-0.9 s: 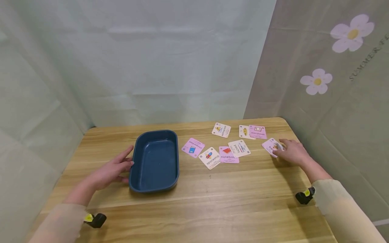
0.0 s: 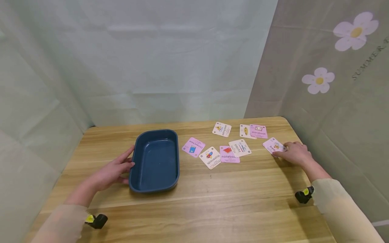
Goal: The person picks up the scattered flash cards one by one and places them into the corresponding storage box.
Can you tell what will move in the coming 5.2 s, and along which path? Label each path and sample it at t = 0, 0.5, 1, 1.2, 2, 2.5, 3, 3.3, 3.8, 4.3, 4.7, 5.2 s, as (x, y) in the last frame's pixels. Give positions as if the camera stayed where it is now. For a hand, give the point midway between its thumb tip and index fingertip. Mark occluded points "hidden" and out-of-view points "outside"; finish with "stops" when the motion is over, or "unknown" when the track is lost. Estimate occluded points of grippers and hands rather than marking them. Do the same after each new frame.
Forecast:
pink bee flash card: (274, 146) (274, 147) (274, 146) (274, 146) (274, 145) (273, 145) (273, 145) (273, 146) (270, 143) (260, 140) (247, 139) (234, 138)
right hand: (274, 150) (274, 151) (274, 151) (274, 151) (275, 151) (275, 147) (276, 146) (277, 146) (274, 140) (264, 138) (251, 137) (237, 136)

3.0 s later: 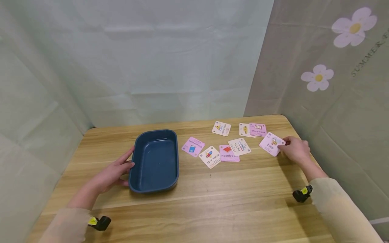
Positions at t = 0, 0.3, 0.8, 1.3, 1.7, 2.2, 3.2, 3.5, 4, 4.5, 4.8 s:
pink bee flash card: (272, 144) (273, 145) (269, 142) (259, 139) (246, 138) (233, 137) (212, 137) (205, 137) (191, 136) (180, 137) (175, 138)
right hand: (275, 145) (276, 145) (274, 139) (263, 137) (250, 136) (236, 135) (215, 133) (208, 133) (193, 132) (182, 132) (177, 132)

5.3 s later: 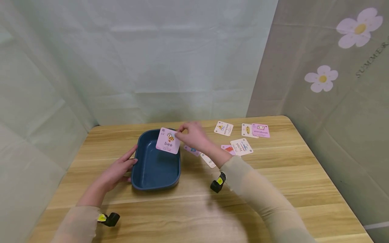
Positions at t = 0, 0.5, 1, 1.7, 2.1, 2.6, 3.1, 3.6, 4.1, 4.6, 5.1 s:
pink bee flash card: (168, 141) (165, 147) (163, 156) (161, 163) (160, 163) (161, 170) stops
right hand: (170, 135) (164, 141) (161, 150) (158, 156) (157, 155) (157, 153) (156, 145) (158, 141) (165, 138) (177, 135) (189, 132)

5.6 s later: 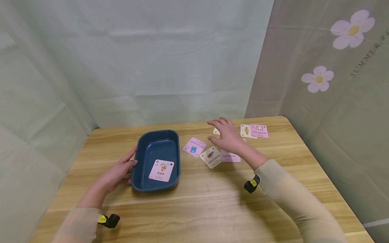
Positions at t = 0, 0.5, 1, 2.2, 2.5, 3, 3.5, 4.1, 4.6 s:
right hand: (201, 130) (213, 127) (224, 130) (238, 144) stops

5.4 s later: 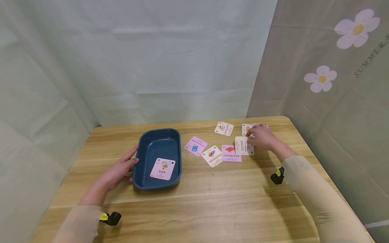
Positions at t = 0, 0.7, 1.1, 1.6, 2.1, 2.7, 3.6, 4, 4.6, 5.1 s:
cream yacht flash card: (244, 146) (246, 146) (246, 145) (245, 141) (242, 137) (236, 136) (220, 136) (214, 136) (204, 137) (196, 137)
right hand: (241, 139) (245, 141) (246, 140) (245, 136) (243, 133) (237, 132) (221, 134) (214, 132) (204, 132) (196, 133)

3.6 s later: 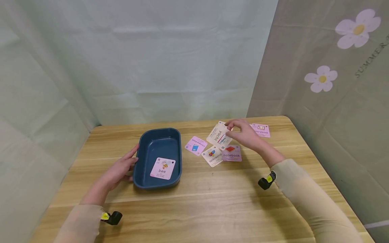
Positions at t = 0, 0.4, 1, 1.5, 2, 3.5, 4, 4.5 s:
cream yacht flash card: (220, 136) (214, 136) (204, 137) (196, 137) (187, 136) (168, 141) (167, 147) (165, 152)
right hand: (221, 133) (214, 132) (204, 132) (197, 133) (187, 131) (167, 135) (164, 141) (160, 146)

